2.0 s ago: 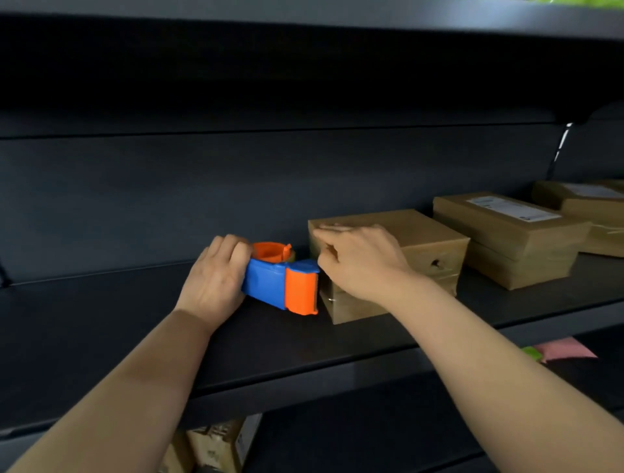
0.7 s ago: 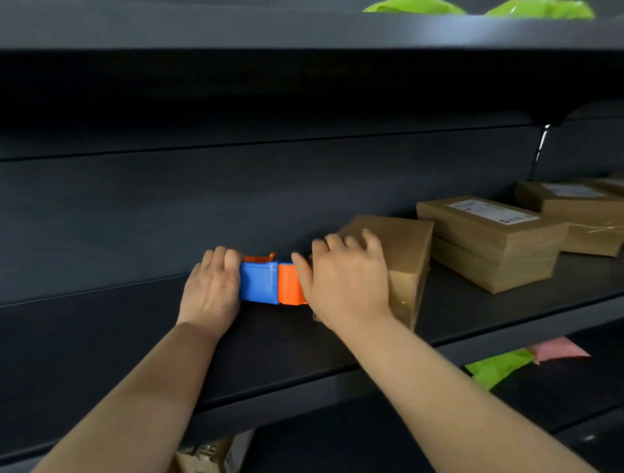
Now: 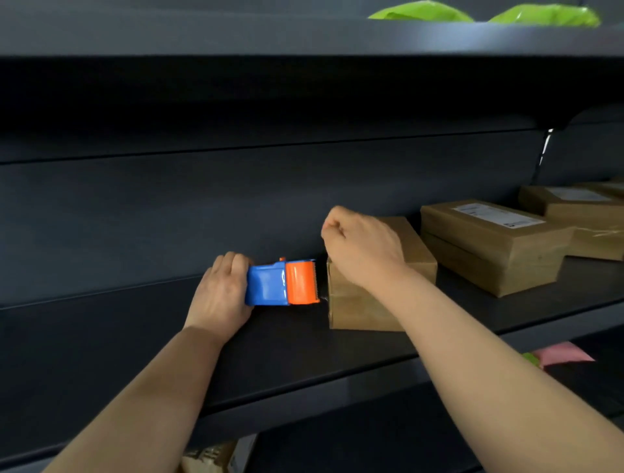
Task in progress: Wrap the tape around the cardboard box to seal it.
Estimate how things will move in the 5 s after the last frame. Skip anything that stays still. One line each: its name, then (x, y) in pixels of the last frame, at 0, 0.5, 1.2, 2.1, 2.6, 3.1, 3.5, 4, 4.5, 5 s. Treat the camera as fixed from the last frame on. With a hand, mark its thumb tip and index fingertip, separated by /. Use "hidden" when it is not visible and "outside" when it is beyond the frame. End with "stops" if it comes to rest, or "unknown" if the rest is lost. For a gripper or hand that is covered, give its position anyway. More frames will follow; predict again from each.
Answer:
blue and orange tape dispenser: (274, 282) (287, 301) (249, 285) (272, 287) (270, 291) (275, 304) (254, 295) (262, 284) (271, 290) (275, 290)
brown cardboard box with shipping label: (380, 275) (358, 277) (390, 283) (396, 273) (383, 273) (353, 270) (355, 275) (366, 280) (372, 270) (369, 265)
left hand: (240, 298)/(245, 274) (254, 295)/(267, 273) (207, 296)/(218, 269) (222, 295)/(234, 274) (227, 295)/(239, 273) (243, 305)/(247, 283) (216, 303)/(225, 280) (215, 290)/(225, 271) (222, 293)/(230, 276) (231, 299)/(238, 278)
right hand: (327, 224)/(326, 231) (311, 252)/(309, 232) (385, 261)/(352, 245) (321, 241)/(340, 256) (400, 235)/(398, 253) (309, 254)/(294, 237) (317, 257)/(295, 238) (346, 260)/(316, 250) (326, 259)/(337, 267) (323, 236)/(346, 245)

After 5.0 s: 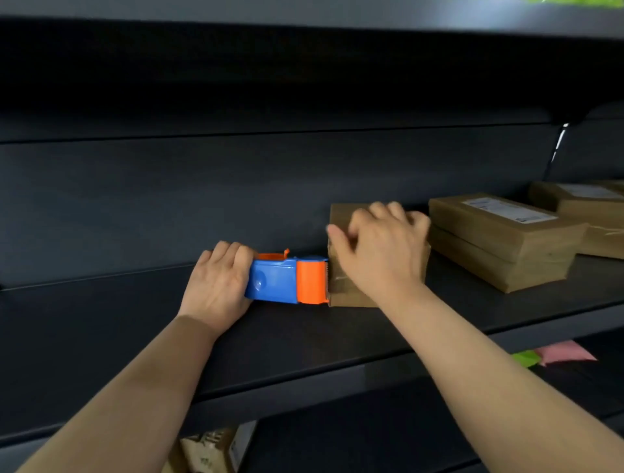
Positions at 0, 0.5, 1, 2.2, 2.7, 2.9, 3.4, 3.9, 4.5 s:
blue and orange tape dispenser: (280, 279) (273, 281) (268, 274) (270, 274) (270, 274) (270, 275) (271, 276) (250, 267) (267, 277)
brown cardboard box with shipping label: (376, 256) (361, 267) (371, 275) (360, 272) (361, 272) (361, 273) (355, 265) (375, 268) (394, 259)
left hand: (235, 287)/(242, 266) (233, 274)/(241, 262) (222, 278)/(233, 257) (219, 280)/(230, 260) (221, 281)/(231, 260) (221, 282)/(232, 262) (218, 277)/(230, 262) (196, 274)/(208, 252) (216, 293)/(232, 267)
right hand: (331, 225)/(354, 235) (336, 253)/(313, 225) (376, 265)/(338, 244) (366, 284)/(339, 242) (364, 275)/(337, 243) (364, 267)/(338, 247) (333, 246)/(345, 234) (359, 245)/(365, 235) (321, 252)/(324, 236)

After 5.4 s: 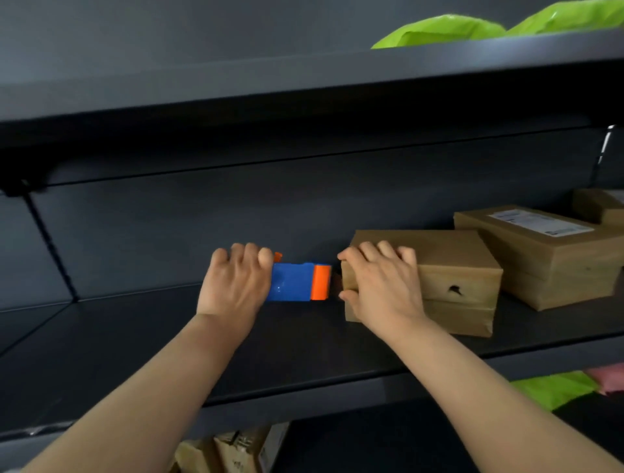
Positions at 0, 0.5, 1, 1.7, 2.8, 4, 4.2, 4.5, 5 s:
brown cardboard box with shipping label: (422, 281) (409, 273) (409, 271) (404, 265) (400, 278) (388, 274) (363, 281) (399, 279) (447, 267)
left hand: (251, 282)/(260, 271) (298, 300)/(261, 269) (339, 305)/(353, 275) (397, 277)/(344, 254) (345, 253)/(348, 269) (336, 315)/(336, 276) (316, 290)/(294, 278) (358, 257)/(359, 273) (386, 248)/(379, 252)
right hand: (341, 296)/(344, 258) (334, 297)/(336, 251) (351, 289)/(336, 242) (425, 280)/(446, 265) (473, 241)/(434, 254) (431, 308)/(436, 264) (464, 243)/(449, 262) (439, 241)/(432, 241) (491, 245)/(478, 231)

